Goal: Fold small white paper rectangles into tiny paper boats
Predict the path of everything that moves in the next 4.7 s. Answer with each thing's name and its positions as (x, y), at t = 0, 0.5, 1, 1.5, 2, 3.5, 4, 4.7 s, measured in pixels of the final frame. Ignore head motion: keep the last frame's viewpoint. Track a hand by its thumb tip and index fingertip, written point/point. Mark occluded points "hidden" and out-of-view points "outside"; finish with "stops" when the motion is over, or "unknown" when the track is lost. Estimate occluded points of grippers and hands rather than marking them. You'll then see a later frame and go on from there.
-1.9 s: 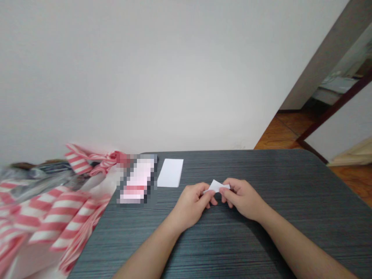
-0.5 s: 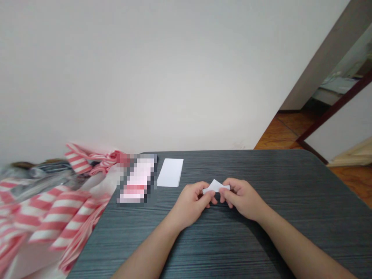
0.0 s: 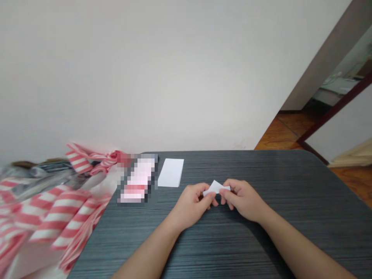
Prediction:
left hand: (216, 193)/(218, 202) (215, 192)/(217, 201) (215, 191)/(215, 199) (218, 195)/(218, 204) (215, 192)/(215, 201) (213, 191)/(212, 188) (214, 192)/(216, 193) (214, 192)/(219, 195)
right hand: (219, 191)/(223, 201) (220, 190)/(224, 200) (220, 190)/(223, 199) (219, 196)/(221, 201) (221, 191)/(224, 200) (221, 190)/(220, 197) (222, 186)/(223, 196) (222, 184)/(222, 191)

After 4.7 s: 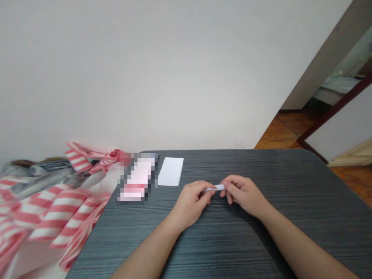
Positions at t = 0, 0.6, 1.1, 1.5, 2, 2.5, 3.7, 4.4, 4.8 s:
left hand: (214, 191)/(218, 193) (212, 187)/(214, 189) (211, 188)/(215, 190) (211, 190)/(217, 191) (214, 192)/(219, 193) (214, 191)/(219, 194) (215, 194)/(216, 182) (213, 192)/(218, 196) (216, 192)/(219, 198)
right hand: (222, 183)/(222, 190) (223, 189)/(213, 189) (222, 190)/(214, 190) (221, 190)/(217, 191) (222, 186)/(220, 193) (222, 187)/(221, 195) (223, 186)/(223, 195) (220, 190)/(217, 185) (221, 191)/(221, 198)

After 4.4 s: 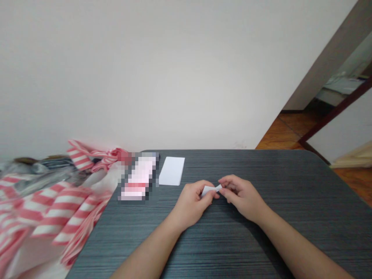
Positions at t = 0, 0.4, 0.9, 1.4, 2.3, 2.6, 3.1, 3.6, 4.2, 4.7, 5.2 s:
left hand: (214, 192)/(219, 196) (217, 192)/(219, 198) (217, 191)/(218, 198) (219, 192)/(218, 200) (218, 194)/(219, 203) (219, 194)/(219, 204) (218, 195)/(217, 204) (218, 195)/(217, 203) (218, 196)/(217, 206) (218, 192)/(219, 201) (218, 192)/(218, 198)
right hand: (221, 190)/(218, 186) (222, 191)/(222, 199) (222, 191)/(218, 195) (224, 192)/(218, 199) (221, 194)/(222, 203) (221, 195)/(223, 202) (220, 196)/(221, 203) (219, 194)/(221, 203) (220, 195)/(221, 204) (221, 194)/(223, 201) (222, 191)/(222, 197)

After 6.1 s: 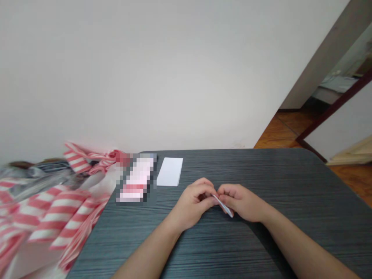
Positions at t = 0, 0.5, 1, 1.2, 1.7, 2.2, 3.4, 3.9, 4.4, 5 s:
small folded white paper: (223, 205) (217, 185) (216, 189) (215, 188) (213, 186) (213, 184) (216, 186) (216, 186) (216, 186) (212, 189)
left hand: (219, 200)/(218, 202) (215, 191)/(212, 194) (216, 193)/(214, 193) (216, 191)/(217, 194) (213, 188)/(215, 190) (212, 187)/(216, 189) (211, 191)/(220, 192) (211, 192)/(222, 191) (212, 191)/(221, 193) (214, 191)/(217, 193)
right hand: (217, 198)/(221, 206) (225, 181)/(224, 186) (221, 186)/(221, 194) (221, 186)/(220, 192) (223, 187)/(219, 186) (222, 187)/(215, 185) (221, 186)/(220, 191) (221, 187)/(219, 186) (222, 186)/(221, 192) (218, 189)/(218, 190)

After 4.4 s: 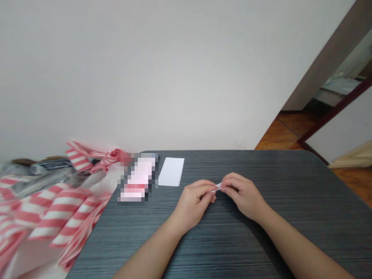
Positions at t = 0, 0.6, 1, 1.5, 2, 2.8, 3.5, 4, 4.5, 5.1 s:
small folded white paper: (217, 187) (213, 190) (213, 190) (212, 192) (211, 195) (212, 193) (212, 196) stops
left hand: (213, 192)/(222, 194) (215, 192)/(218, 194) (215, 191)/(217, 194) (216, 192)/(218, 198) (217, 194)/(217, 201) (217, 192)/(216, 199) (219, 192)/(217, 200) (218, 192)/(216, 200) (219, 195)/(218, 203) (219, 195)/(217, 204)
right hand: (223, 187)/(222, 193) (220, 190)/(219, 191) (221, 190)/(220, 196) (220, 193)/(220, 199) (218, 194)/(219, 202) (221, 193)/(216, 193) (223, 193)/(218, 200) (224, 188)/(219, 192) (221, 195)/(223, 204) (220, 196)/(222, 204)

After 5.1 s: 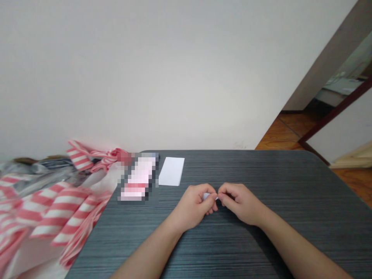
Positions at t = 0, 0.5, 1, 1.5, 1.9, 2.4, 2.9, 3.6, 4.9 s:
small folded white paper: (211, 197) (212, 197) (215, 197) (215, 198) (214, 197) (216, 196) (215, 194) (218, 194) (218, 191)
left hand: (219, 195)/(217, 204) (218, 193)/(217, 203) (217, 191)/(217, 199) (218, 192)/(219, 201) (216, 190)/(216, 197) (216, 190)/(218, 197) (216, 189)/(215, 192) (216, 192)/(219, 189) (219, 195)/(218, 188)
right hand: (220, 196)/(222, 204) (220, 195)/(223, 203) (222, 194)/(225, 203) (220, 194)/(222, 203) (222, 192)/(225, 201) (223, 192)/(226, 201) (222, 190)/(225, 199) (221, 189)/(227, 198) (220, 193)/(217, 190)

